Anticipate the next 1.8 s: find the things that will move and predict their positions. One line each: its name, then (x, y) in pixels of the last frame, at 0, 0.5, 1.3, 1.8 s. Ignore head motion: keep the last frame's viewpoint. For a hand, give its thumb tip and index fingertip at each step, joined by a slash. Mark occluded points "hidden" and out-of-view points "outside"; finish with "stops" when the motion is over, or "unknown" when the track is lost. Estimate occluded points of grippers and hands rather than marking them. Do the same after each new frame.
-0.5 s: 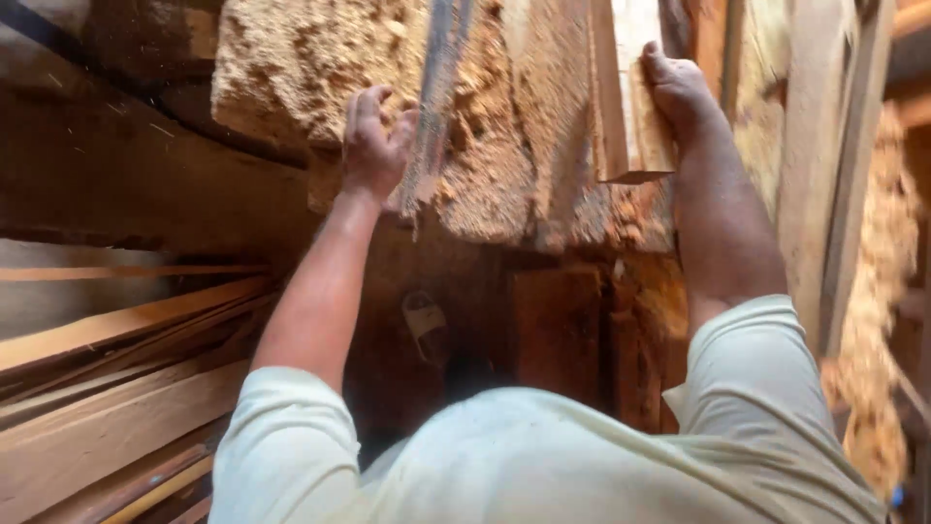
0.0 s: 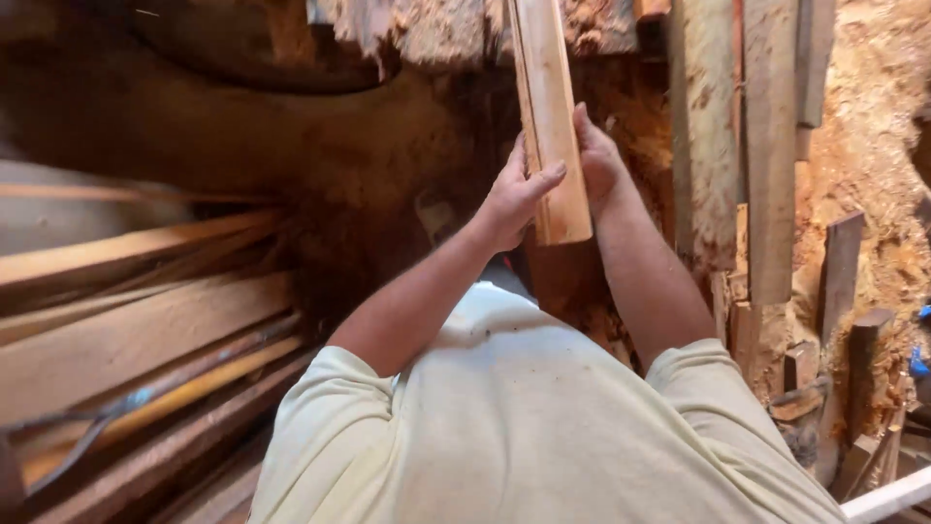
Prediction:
pale sawn wooden plank: (553, 116) (535, 184) (623, 187) (656, 236)
narrow rough wooden strip: (527, 116) (488, 188) (627, 74) hidden
left hand: (562, 162)/(535, 126) (491, 278)/(489, 238) (655, 24)/outside (667, 260)/(629, 226)
right hand: (569, 106)/(539, 128) (522, 244)/(530, 228) (634, 307)/(632, 282) (701, 304)/(642, 285)

